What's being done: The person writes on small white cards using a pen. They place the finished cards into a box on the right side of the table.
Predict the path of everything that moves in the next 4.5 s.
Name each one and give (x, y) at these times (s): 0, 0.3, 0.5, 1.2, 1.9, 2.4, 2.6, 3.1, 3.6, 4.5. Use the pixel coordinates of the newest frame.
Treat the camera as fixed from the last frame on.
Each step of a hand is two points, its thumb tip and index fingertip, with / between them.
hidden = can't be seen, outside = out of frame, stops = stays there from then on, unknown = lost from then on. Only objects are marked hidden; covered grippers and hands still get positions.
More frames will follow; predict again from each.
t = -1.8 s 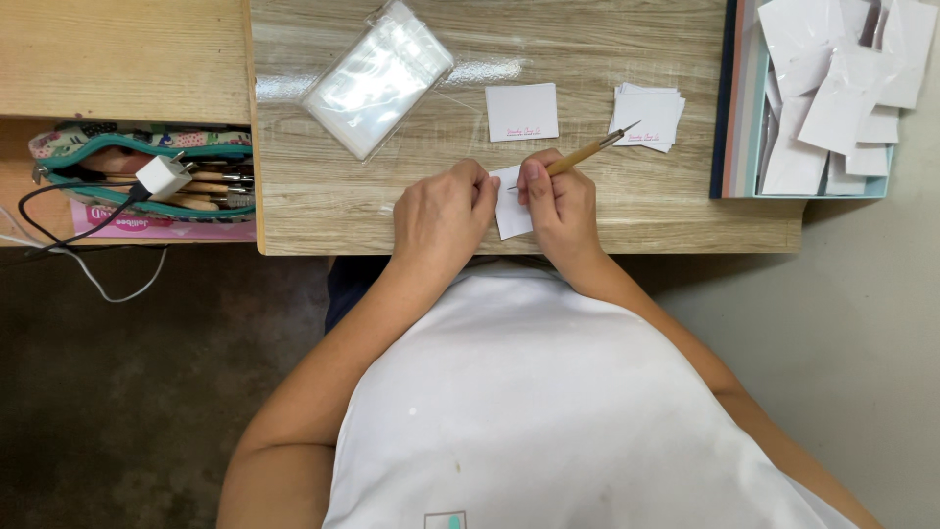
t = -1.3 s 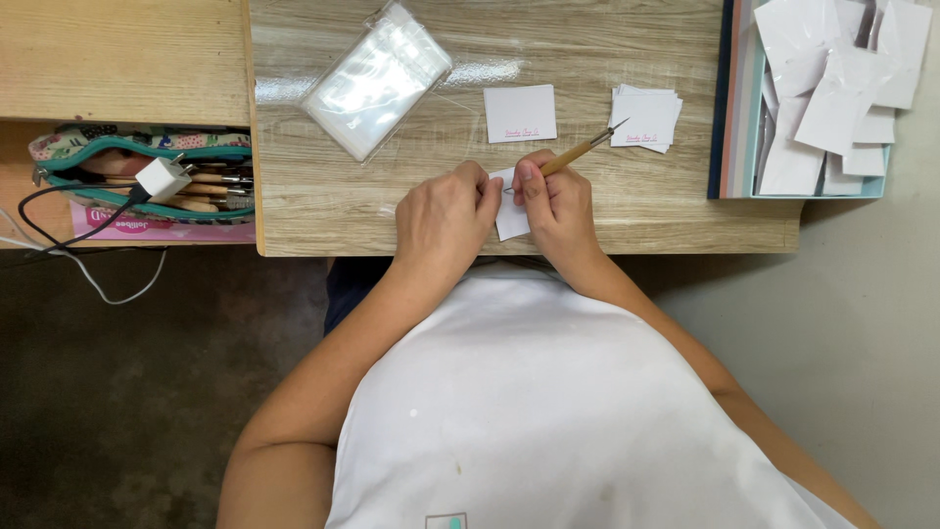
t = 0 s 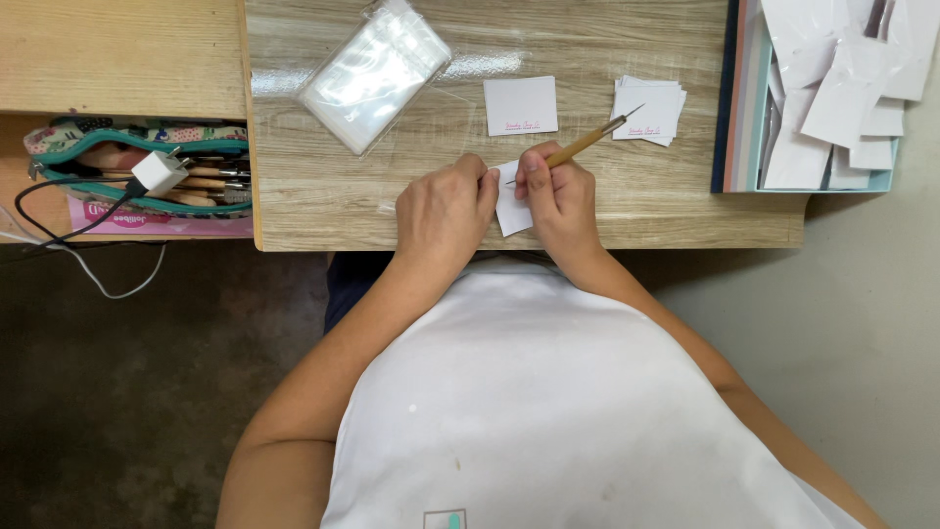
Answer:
wooden-handled needle tool: (577, 145) (564, 152) (559, 156) (554, 158) (562, 161) (571, 150) (615, 172) (570, 197) (579, 196) (594, 187)
small white card with pink lettering: (513, 198) (511, 198) (509, 199) (509, 201) (509, 201) (511, 199) (511, 195) (508, 202) (516, 194) (526, 164)
left hand: (490, 175)/(476, 187) (491, 174)/(476, 188) (490, 173)/(476, 187) (490, 173)/(476, 189) (489, 175)/(475, 189) (488, 173)/(474, 187) (486, 172)/(474, 183) (472, 145)/(472, 153) (429, 152)/(422, 123) (493, 171)/(482, 154)
right hand: (532, 149)/(518, 182) (520, 155)/(511, 187) (516, 159)/(509, 189) (509, 164)/(506, 189) (526, 160)/(502, 175) (527, 155)/(509, 181) (578, 150)/(551, 153) (522, 174)/(518, 146) (534, 168)/(531, 149) (557, 164)/(560, 123)

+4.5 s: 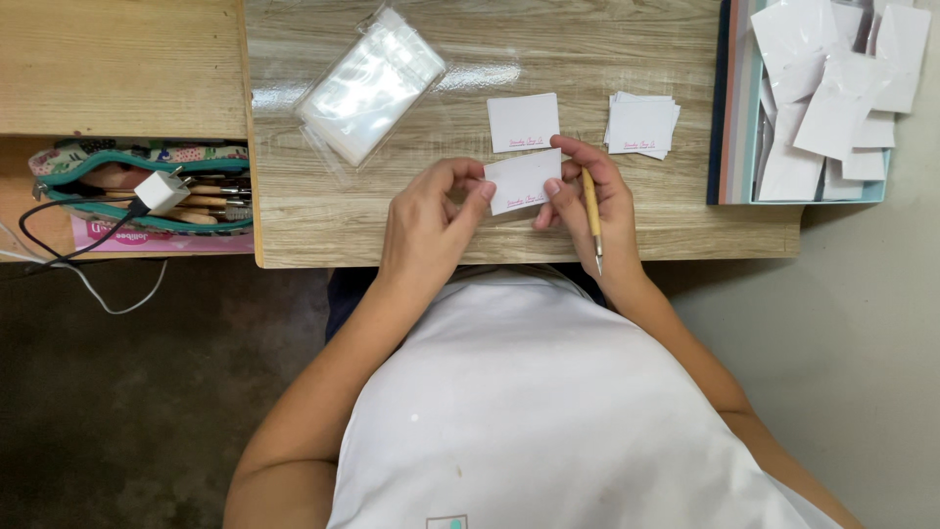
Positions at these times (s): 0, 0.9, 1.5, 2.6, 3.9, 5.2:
wooden-handled needle tool: (590, 203) (578, 174) (565, 179) (612, 207) (612, 218) (634, 227)
small white card with pink lettering: (523, 181) (514, 206) (513, 208) (518, 203) (536, 215) (542, 201)
left hand: (491, 188)/(480, 172) (485, 190)/(476, 198) (487, 187)/(476, 199) (487, 188)/(476, 197) (511, 205)/(509, 207) (533, 236)/(531, 172)
right hand: (553, 180)/(556, 140) (538, 172)/(519, 192) (521, 179)/(511, 193) (573, 172)/(563, 156) (554, 208)/(559, 206) (574, 206)/(588, 177)

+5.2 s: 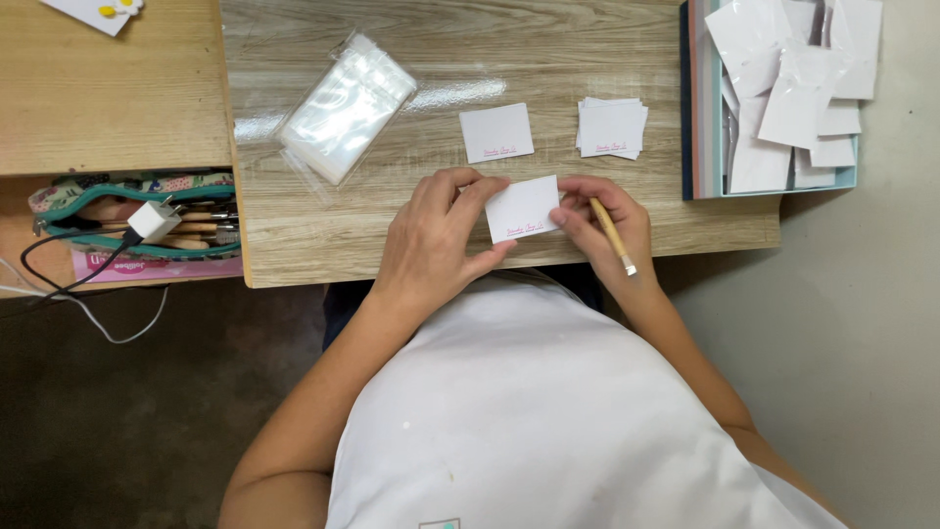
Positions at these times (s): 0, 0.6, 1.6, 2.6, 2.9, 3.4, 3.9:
wooden-handled needle tool: (608, 228) (651, 184) (635, 157) (667, 153) (621, 161) (538, 168) (542, 154)
small white card with pink lettering: (523, 209) (593, 160) (592, 143) (614, 125) stops
left hand: (509, 242)/(501, 181) (584, 176)/(593, 119) (594, 160)/(609, 98) (609, 152)/(620, 74) (531, 155)/(536, 81) (473, 166)/(463, 95) (475, 161)/(472, 100)
right hand: (549, 211)/(560, 182) (615, 176)/(630, 129) (627, 161)/(634, 96) (642, 131)/(666, 81) (598, 133)/(586, 99) (506, 165)/(494, 119) (508, 155)/(500, 114)

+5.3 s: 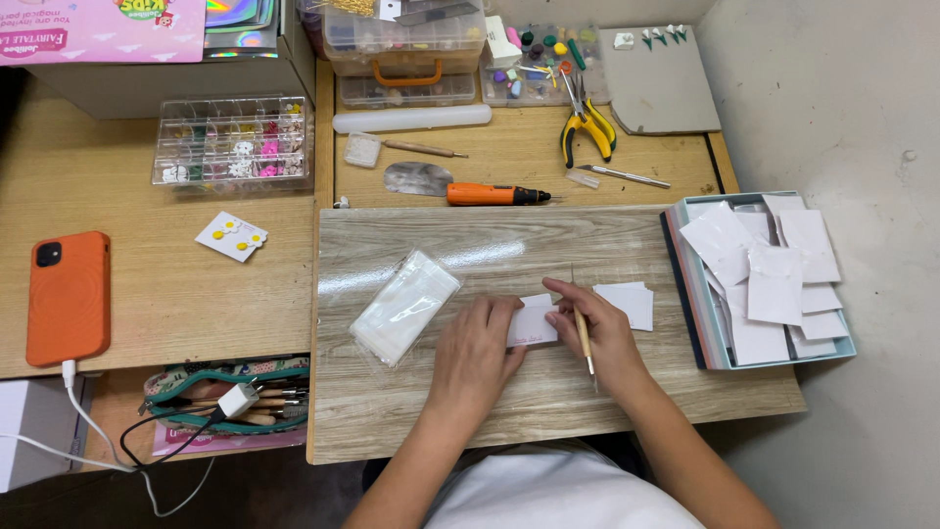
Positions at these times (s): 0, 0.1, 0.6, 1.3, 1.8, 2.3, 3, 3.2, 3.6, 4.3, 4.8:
wooden-handled needle tool: (582, 334) (584, 335) (597, 353) (665, 352) (578, 341) (567, 345) (560, 354) (556, 357) (556, 358) (591, 344) (602, 352)
small white card with pink lettering: (532, 322) (531, 323) (537, 347) (530, 390) stops
left hand: (520, 350)/(518, 303) (521, 356)/(516, 303) (513, 338)/(513, 338) (503, 382)/(503, 376) (500, 371)/(501, 375) (500, 370)/(501, 376) (501, 370)/(502, 376) (501, 371)/(501, 376) (503, 370)/(503, 374) (510, 378)/(507, 381) (504, 380)/(499, 380)
right hand: (549, 315)/(546, 281) (549, 316)/(547, 286) (561, 321)/(553, 308) (616, 340)/(595, 336) (549, 349)/(535, 367) (535, 353)/(526, 373) (531, 359)/(524, 375) (526, 364)/(522, 379) (527, 363)/(520, 377) (567, 348)/(548, 364) (575, 355)/(556, 373)

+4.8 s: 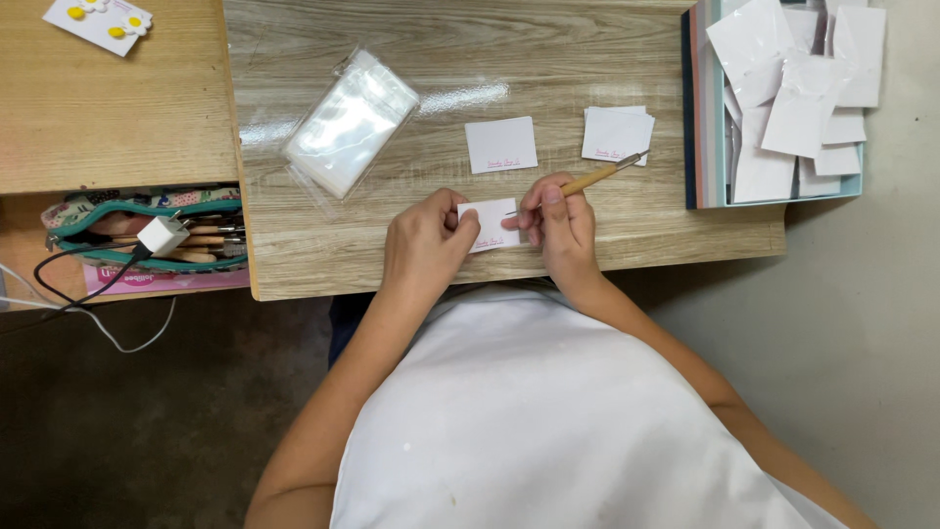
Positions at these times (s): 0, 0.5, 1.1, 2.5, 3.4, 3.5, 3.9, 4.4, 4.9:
wooden-handled needle tool: (585, 181) (580, 180) (559, 179) (602, 196) (550, 188) (548, 189) (544, 193) (536, 201) (532, 204)
left hand: (469, 215)/(464, 216) (493, 250)/(488, 196) (491, 250)/(487, 199) (503, 248)/(468, 191) (479, 198)/(466, 210) stops
right hand: (553, 183)/(530, 206) (544, 184)/(524, 207) (522, 185)/(510, 211) (564, 188)/(538, 199) (513, 193)/(501, 217) (509, 193)/(498, 216) (508, 196)/(496, 220) (498, 205)/(494, 222) (495, 205)/(491, 221)

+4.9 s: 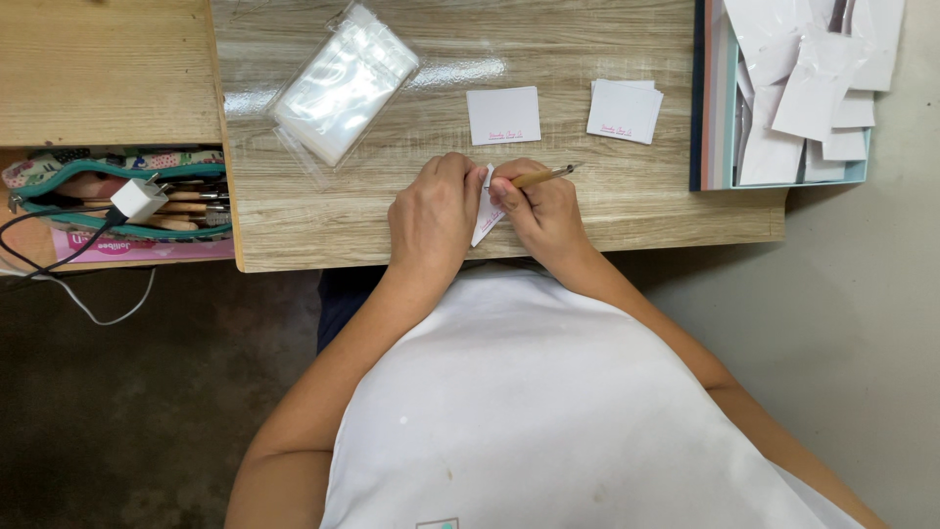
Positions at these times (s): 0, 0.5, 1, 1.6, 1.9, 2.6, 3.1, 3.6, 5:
wooden-handled needle tool: (535, 178) (579, 202) (571, 200) (577, 205) (589, 194) (681, 175) (674, 158) (635, 151) (541, 138)
small white card with pink lettering: (486, 209) (493, 198) (500, 214) (502, 212) (514, 198) (607, 150) (640, 101) (632, 95) (632, 95)
left hand: (479, 170)/(465, 182) (465, 166)/(474, 171) (475, 193)/(488, 178) (477, 208)/(479, 197) (494, 229)/(486, 145) (573, 176)/(586, 115) (602, 137)/(605, 73) (540, 145)/(536, 65) (486, 135)/(491, 61)
right hand: (496, 178)/(491, 195) (532, 167)/(516, 159) (513, 196)/(516, 159) (519, 200)/(518, 163) (532, 184)/(538, 148) (646, 135)/(663, 96) (645, 128)/(690, 76) (612, 113)/(614, 80) (508, 131)/(503, 87)

